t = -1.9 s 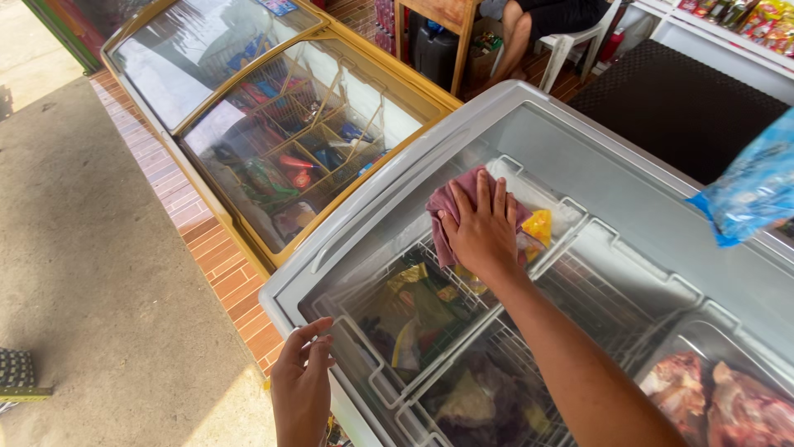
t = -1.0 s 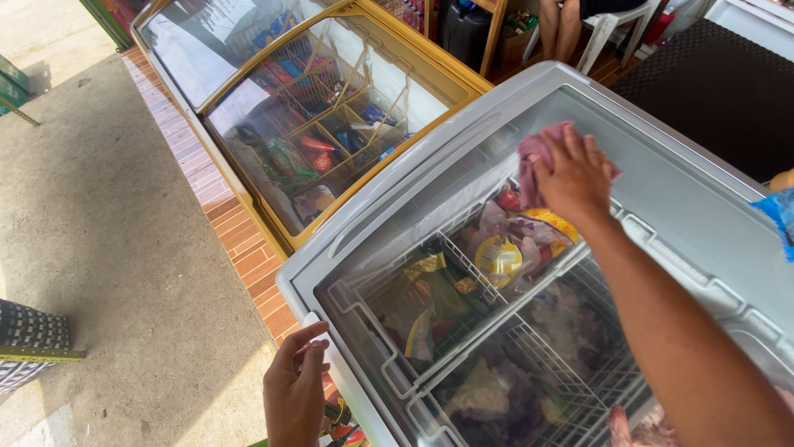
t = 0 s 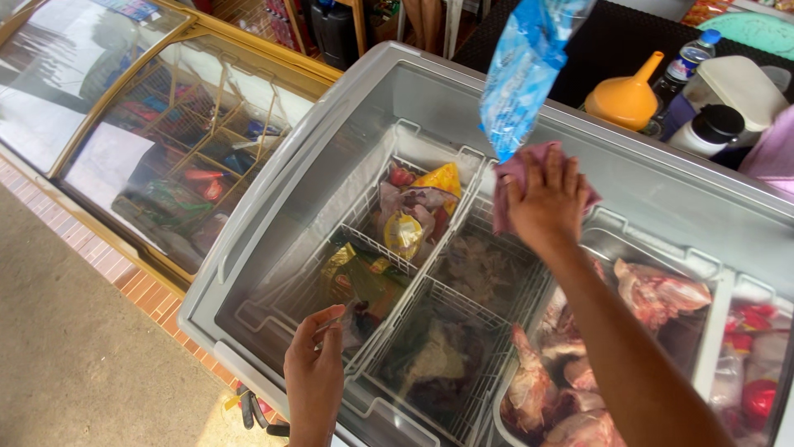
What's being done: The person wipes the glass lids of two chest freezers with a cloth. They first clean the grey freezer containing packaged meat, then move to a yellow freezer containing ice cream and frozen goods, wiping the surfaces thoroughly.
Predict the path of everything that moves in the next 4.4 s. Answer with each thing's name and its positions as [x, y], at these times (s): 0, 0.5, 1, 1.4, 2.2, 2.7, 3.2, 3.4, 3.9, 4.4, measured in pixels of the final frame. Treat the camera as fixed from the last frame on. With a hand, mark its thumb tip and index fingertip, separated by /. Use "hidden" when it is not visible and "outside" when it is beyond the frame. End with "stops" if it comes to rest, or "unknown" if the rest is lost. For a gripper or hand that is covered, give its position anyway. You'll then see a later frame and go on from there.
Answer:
dusty pink cleaning cloth: [538, 186] [524, 280] [599, 288] outside outside outside outside outside outside outside
left hand: [333, 326]/[337, 310] [380, 338]/[384, 321] [402, 377]/[405, 355] [458, 390]/[461, 367] outside/[553, 435] outside outside outside [488, 436]/[489, 418] [510, 412]/[510, 395]
right hand: [507, 178]/[527, 149] [501, 287]/[506, 244] [578, 286]/[591, 250] outside/[604, 417] outside outside outside outside outside outside

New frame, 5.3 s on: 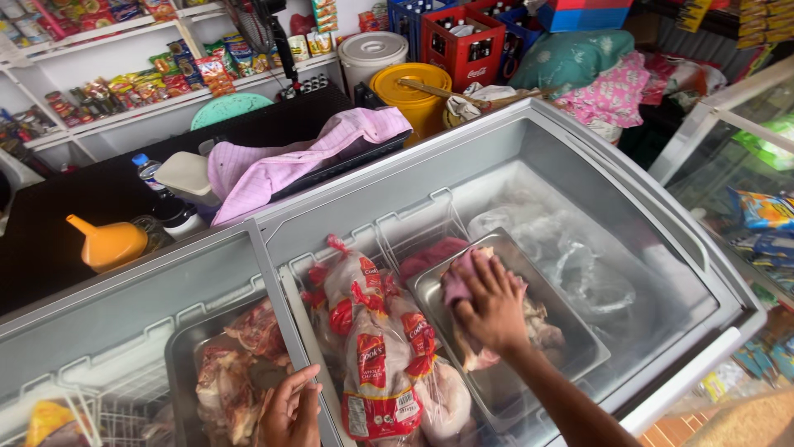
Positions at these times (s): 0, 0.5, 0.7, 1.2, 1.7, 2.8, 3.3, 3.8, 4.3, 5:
dusty pink cleaning cloth: [476, 281] [357, 325] [359, 260] [300, 267] [318, 225] [448, 214] [475, 244] [520, 254] [569, 309] [665, 287]
left hand: [311, 388]/[313, 372] [302, 390]/[304, 377] [284, 411]/[286, 400] [271, 441]/[277, 433] [277, 432]/[283, 425] [297, 399]/[302, 393] [329, 380]/[330, 370] [363, 355]/[367, 343] [395, 362]/[397, 348] [387, 392]/[386, 381]
right hand: [463, 297]/[460, 260] [350, 358]/[332, 318] [346, 282]/[334, 247] [295, 294]/[276, 263] [307, 239]/[296, 211] [425, 224]/[432, 191] [439, 253]/[444, 221] [504, 266]/[507, 232] [537, 325]/[547, 286] [630, 283]/[649, 260]

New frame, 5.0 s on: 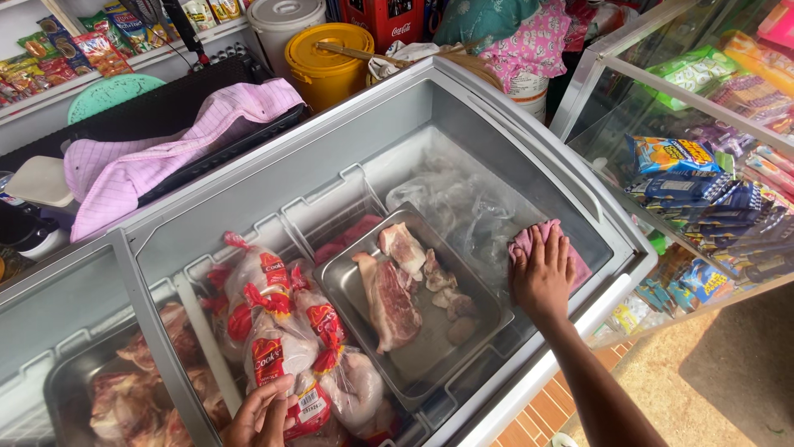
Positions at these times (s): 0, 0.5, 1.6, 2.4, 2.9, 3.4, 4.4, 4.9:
dusty pink cleaning cloth: [547, 255] [514, 322] [545, 284] [483, 294] [391, 385] [336, 355] [211, 342] [223, 338]
left hand: [283, 395]/[285, 383] [330, 355]/[337, 343] [310, 373]/[316, 361] [274, 387]/[286, 376] [249, 400]/[262, 384] [211, 427]/[226, 411] [179, 428]/[188, 411] [155, 437]/[167, 418]
right hand: [516, 253]/[535, 228] [486, 341]/[497, 293] [516, 292]/[533, 261] [456, 311]/[464, 270] [383, 441]/[355, 402] [313, 403]/[304, 355] [194, 386]/[178, 347] [209, 385]/[191, 349]

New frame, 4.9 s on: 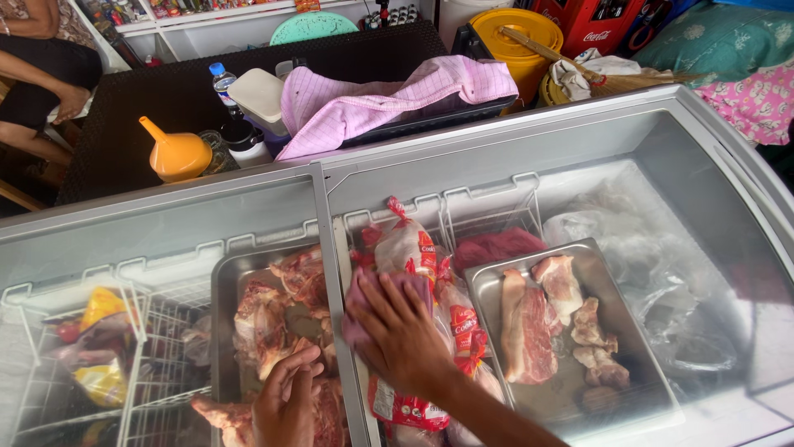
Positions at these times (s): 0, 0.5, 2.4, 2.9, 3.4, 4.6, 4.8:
dusty pink cleaning cloth: [386, 307] hidden [422, 164] [533, 145] [594, 132] [725, 198] [763, 241]
left hand: [304, 368]/[313, 354] [293, 349]/[301, 336] unknown

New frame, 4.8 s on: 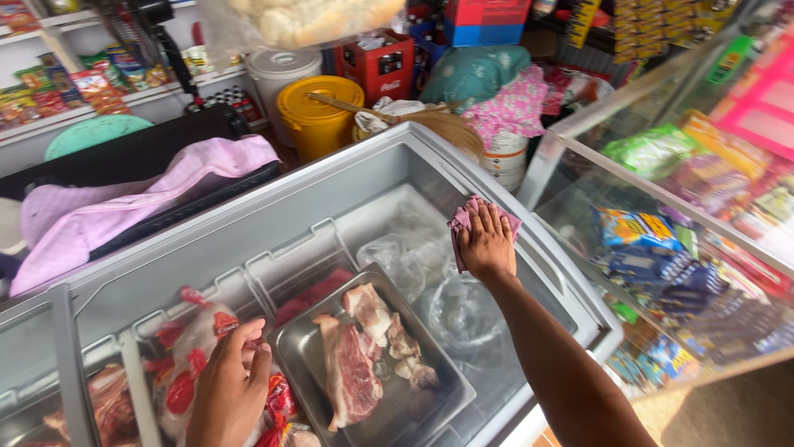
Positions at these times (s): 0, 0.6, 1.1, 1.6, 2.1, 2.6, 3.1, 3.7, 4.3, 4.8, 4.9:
dusty pink cleaning cloth: [481, 228] [552, 315] [503, 370] outside outside [234, 423] outside [254, 347] [423, 354] [406, 442] [459, 394]
left hand: [266, 348]/[257, 322] [289, 399]/[282, 371] [283, 442]/[280, 412] outside outside outside outside outside outside [234, 444]/[237, 424] [240, 445]/[244, 426]
right hand: [463, 230]/[473, 206] [536, 317]/[554, 296] [480, 373]/[508, 354] outside outside outside/[209, 407] outside [213, 356]/[231, 314] [399, 356]/[418, 318] outside/[390, 404] [431, 404]/[448, 366]

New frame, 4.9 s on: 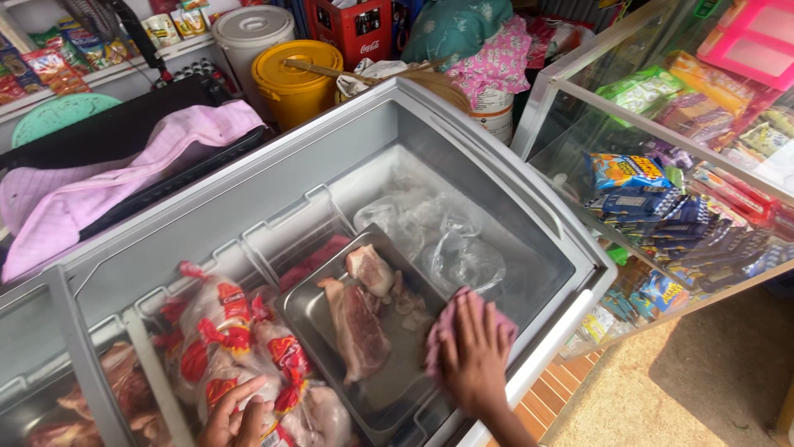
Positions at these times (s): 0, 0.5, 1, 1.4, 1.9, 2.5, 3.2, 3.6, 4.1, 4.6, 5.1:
dusty pink cleaning cloth: [468, 333] [455, 305] [394, 276] [451, 334] [503, 322] [575, 264] [495, 181] [432, 126] [370, 188] [371, 418] outside
left hand: [258, 401]/[259, 384] [310, 374]/[310, 359] [285, 417]/[284, 399] outside unknown
right hand: [442, 345]/[456, 307] [429, 316]/[446, 278] [372, 304]/[365, 261] [427, 336]/[429, 300] [497, 308]/[492, 293] [581, 252]/[595, 220] [499, 162]/[510, 137] [432, 111]/[436, 94] [350, 209]/[349, 166] outside/[338, 441] outside

